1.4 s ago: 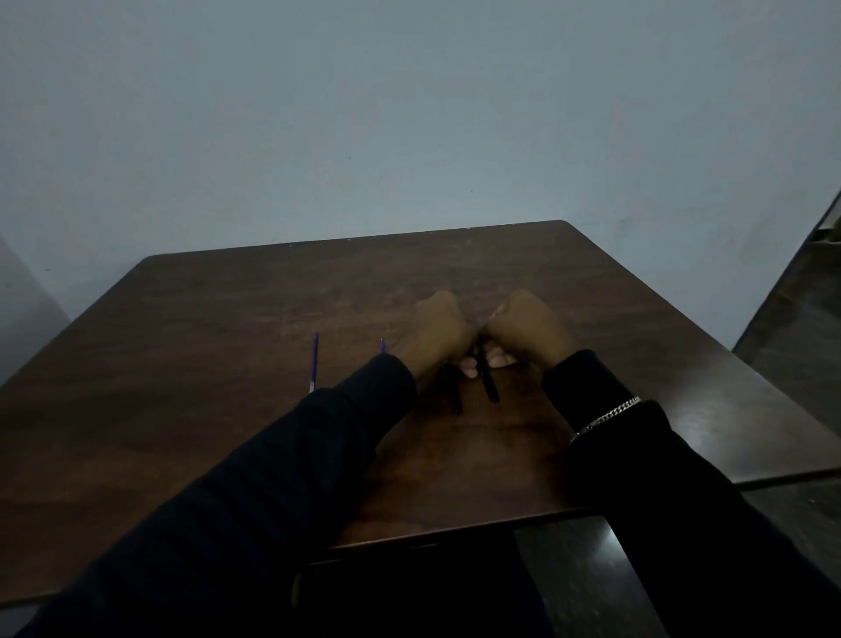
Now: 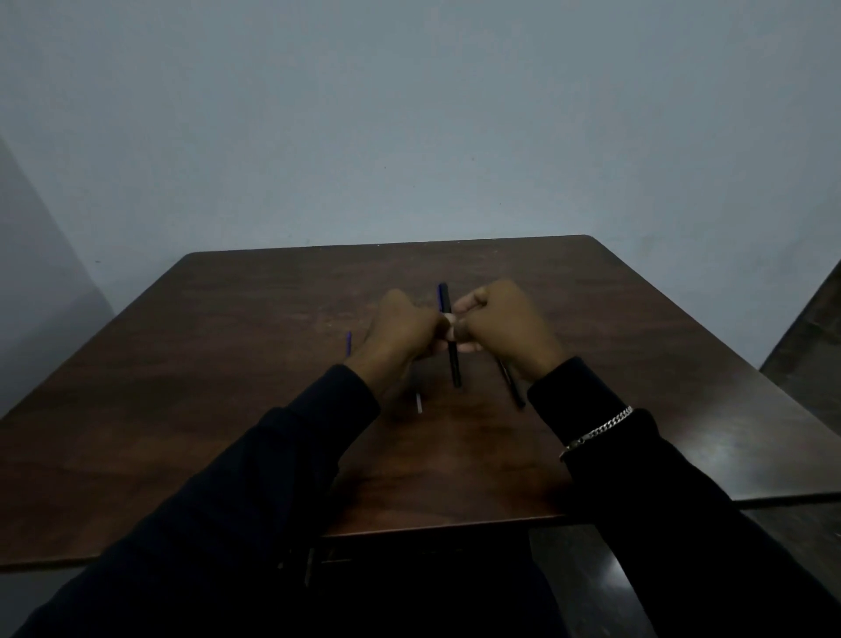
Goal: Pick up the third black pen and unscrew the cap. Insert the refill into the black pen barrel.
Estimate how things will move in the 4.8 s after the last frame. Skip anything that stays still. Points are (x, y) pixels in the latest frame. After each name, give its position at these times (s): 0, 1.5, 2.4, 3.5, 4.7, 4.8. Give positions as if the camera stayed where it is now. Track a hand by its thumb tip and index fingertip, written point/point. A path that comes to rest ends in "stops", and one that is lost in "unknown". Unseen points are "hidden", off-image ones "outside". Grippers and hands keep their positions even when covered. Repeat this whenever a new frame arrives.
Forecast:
black pen barrel: (451, 342) (369, 309) (371, 310) (384, 331) stops
black pen cap: (444, 296) (472, 281) (454, 356) (444, 351) stops
blue and black pen tip section: hidden (392, 282) (395, 282) (417, 315) stops
left hand: (443, 325)/(442, 332) (386, 294)/(382, 317) (388, 294)/(386, 318) (409, 322)/(403, 332) (406, 319)/(395, 342) (406, 321)/(397, 341)
right hand: (457, 333)/(455, 327) (464, 274)/(473, 263) (445, 343)/(454, 342) (413, 291)/(436, 328) (411, 292)/(417, 295) (407, 299)/(417, 314)

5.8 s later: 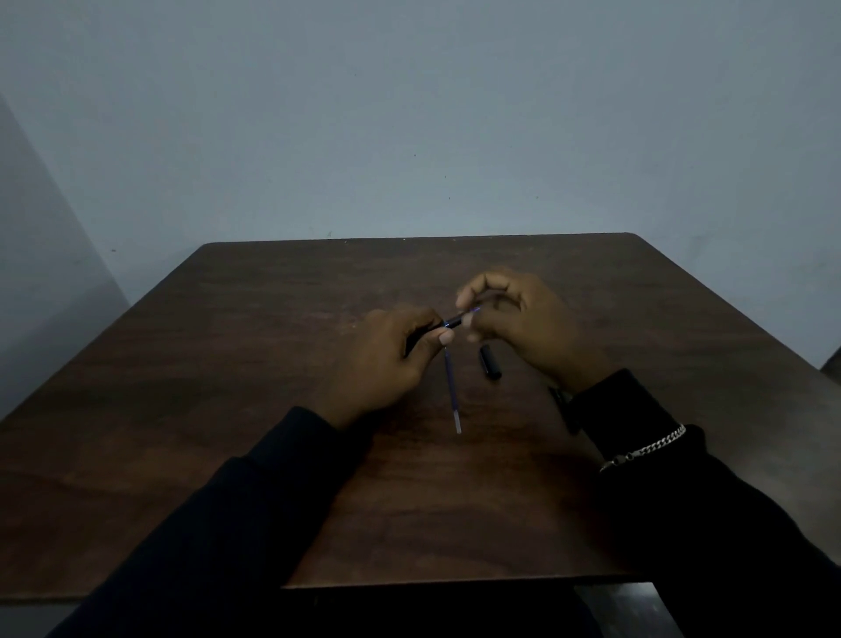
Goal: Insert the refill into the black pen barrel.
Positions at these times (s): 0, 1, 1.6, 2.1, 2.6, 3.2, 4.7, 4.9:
black pen barrel: (415, 337) (416, 336) (413, 333) (401, 318) (401, 318) (407, 323) hidden hidden
blue and black pen tip section: (461, 317) (468, 314) (487, 288) (511, 325) (502, 362) stops
blue ink refill: hidden hidden (454, 309) (440, 291) (439, 291) (447, 294) (400, 362) (393, 376)
left hand: (448, 326)/(433, 348) (449, 325)/(437, 347) (442, 318)/(443, 335) (421, 301)/(422, 324) (420, 302)/(419, 324) (430, 307)/(430, 329) (338, 279)/(365, 302) (338, 278)/(365, 302)
right hand: (464, 317)/(460, 314) (460, 332)/(447, 311) (479, 284)/(473, 279) (499, 321)/(509, 307) (495, 357)/(501, 345) (476, 293)/(476, 299) (400, 338)/(405, 336) (394, 343)/(395, 331)

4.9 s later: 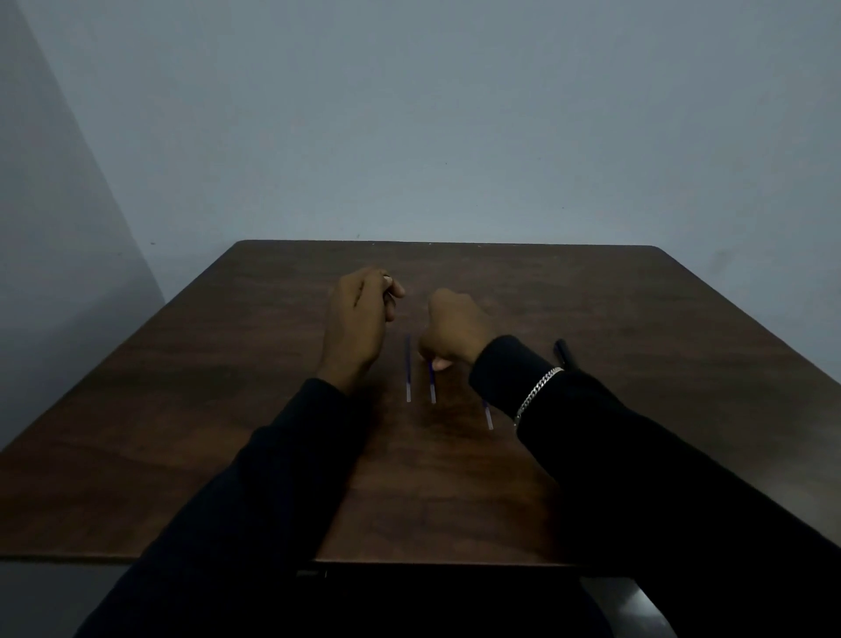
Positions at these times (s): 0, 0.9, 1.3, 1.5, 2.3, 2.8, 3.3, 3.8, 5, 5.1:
blue ink refill: (488, 413) (488, 413) (488, 413) (488, 413) (484, 383) (512, 250) (508, 255) (491, 270) (482, 285) (480, 285)
left hand: (377, 276)/(401, 300) (382, 278)/(405, 302) (383, 278)/(405, 303) (385, 279)/(407, 304) (390, 282)/(410, 308) (444, 303)/(461, 309) (453, 308)/(470, 313) stops
right hand: (425, 341)/(427, 330) (420, 340)/(427, 327) (429, 323)/(443, 325) (470, 326)/(474, 320) (457, 351)/(467, 349) (514, 248)/(510, 242) (505, 255)/(502, 250) (474, 288)/(471, 277) (535, 348)/(542, 353) (534, 351)/(539, 355)

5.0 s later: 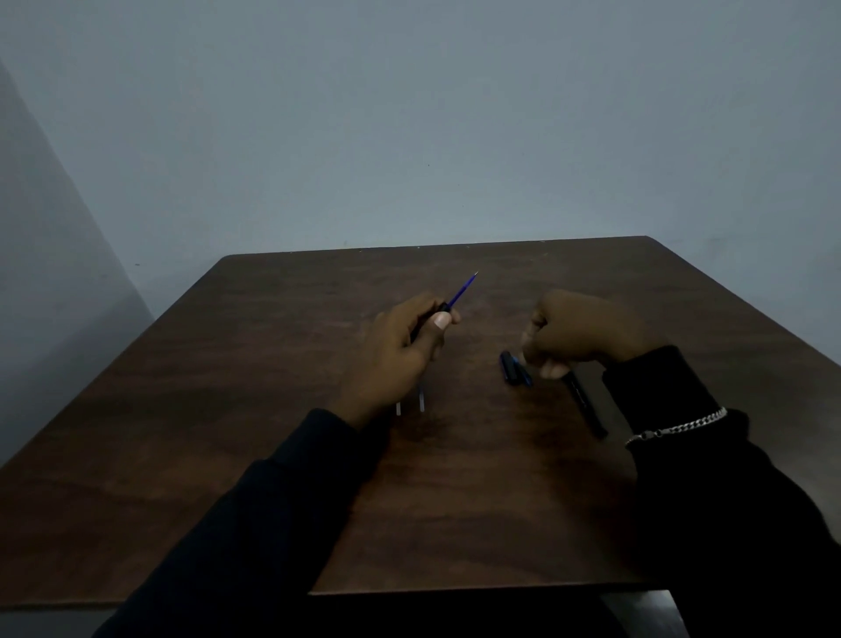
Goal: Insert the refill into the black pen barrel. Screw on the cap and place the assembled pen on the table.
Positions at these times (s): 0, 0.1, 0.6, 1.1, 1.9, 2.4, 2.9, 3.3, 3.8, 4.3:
blue and black pen tip section: (523, 374) (523, 374) (522, 371) (510, 263) (484, 276) (494, 266) (497, 265) (492, 271) (467, 306) (472, 305)
right hand: (527, 352)/(534, 357) (526, 354)/(531, 358) (514, 362)/(528, 364) (515, 257)/(509, 267) (487, 276)/(484, 274) (500, 262)/(492, 264) (504, 262)/(494, 265) (495, 270)/(489, 272) (471, 299)/(475, 310) (471, 311)/(465, 302)

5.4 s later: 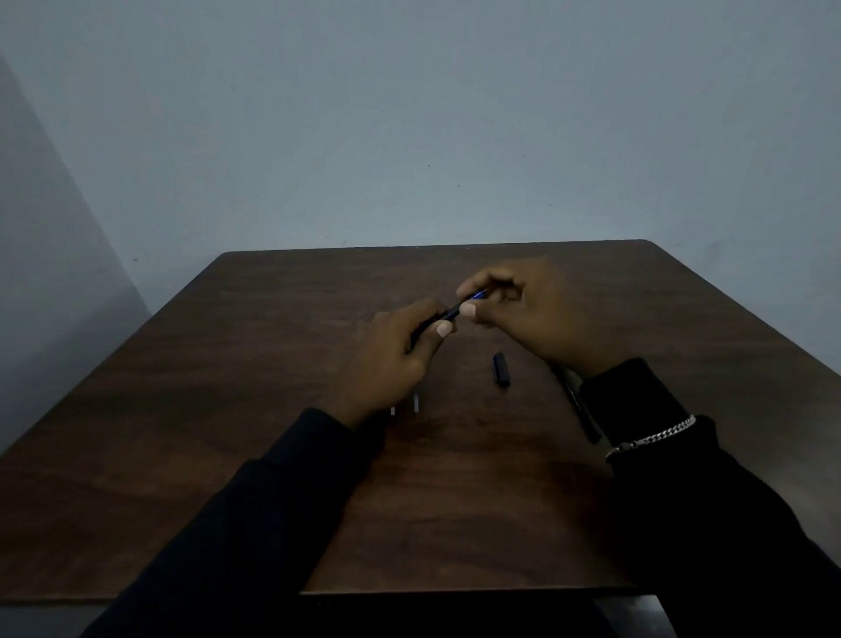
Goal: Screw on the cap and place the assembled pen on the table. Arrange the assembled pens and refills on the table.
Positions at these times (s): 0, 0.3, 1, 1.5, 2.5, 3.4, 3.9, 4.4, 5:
black pen barrel: (418, 332) (419, 332) (420, 331) (422, 331) (404, 316) (440, 335) (442, 341) (463, 352) (531, 388)
black pen cap: (501, 370) (501, 370) (501, 370) (501, 370) (492, 365) (493, 274) (467, 305) (488, 310) (520, 348)
blue and black pen tip section: (468, 303) (459, 308) (456, 309) (458, 314) (437, 282) (465, 300) hidden hidden hidden
left hand: (445, 316)/(445, 332) (448, 316)/(449, 327) (448, 315)/(448, 331) (448, 318)/(454, 323) (414, 301)/(435, 314) (445, 322)/(455, 337) (450, 329)/(453, 348) (472, 334)/(479, 351) (524, 363)/(509, 358)
right hand: (465, 303)/(462, 293) (456, 280)/(486, 317) (456, 289)/(467, 301) (456, 288)/(486, 321) (489, 374)/(495, 359) (501, 262)/(489, 262) (482, 287)/(464, 291) (516, 304)/(515, 300) (552, 376)/(562, 366)

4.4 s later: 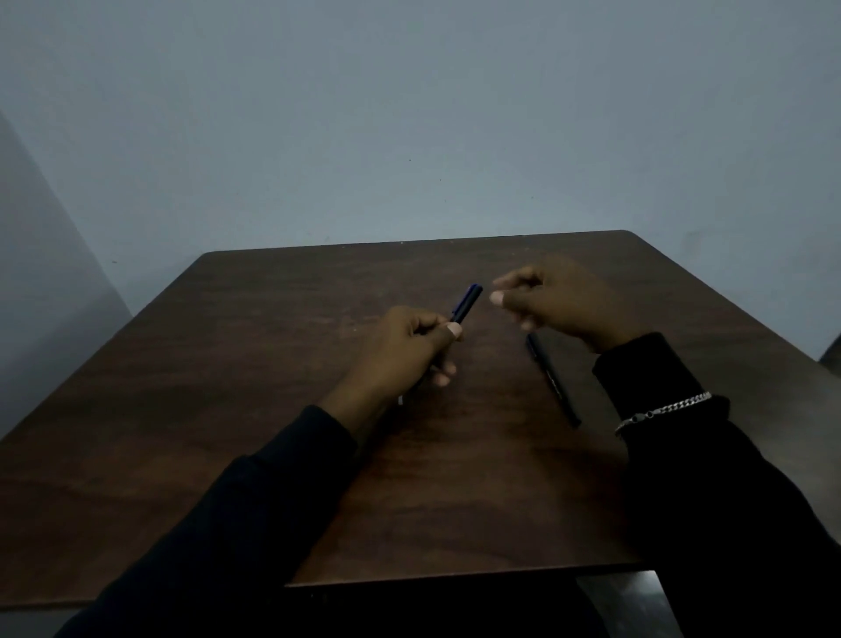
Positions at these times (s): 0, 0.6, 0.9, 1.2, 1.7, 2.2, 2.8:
black pen barrel: (440, 342) (510, 377) (519, 381) (519, 383) (512, 375) (512, 375) hidden
black pen cap: (468, 301) (502, 338) (501, 339) (499, 341) (496, 343) (496, 343) hidden
blue ink refill: (407, 373) (407, 373) (407, 373) (407, 373) (407, 373) (401, 401) (459, 412)
blue ink refill: (385, 382) (385, 382) (385, 382) (385, 382) (385, 382) (376, 398) (431, 416)
left hand: (453, 326)/(461, 342) (506, 353)/(491, 349) (508, 349)/(494, 344) (513, 349)/(494, 344) (489, 336)/(477, 343) (377, 352)/(370, 359) (422, 362)/(418, 366)
right hand: (496, 294)/(495, 291) (534, 365)/(543, 355) (530, 359)/(541, 348) (528, 355)/(538, 350) (519, 319)/(539, 323) (395, 347)/(402, 358) (455, 358)/(461, 379)

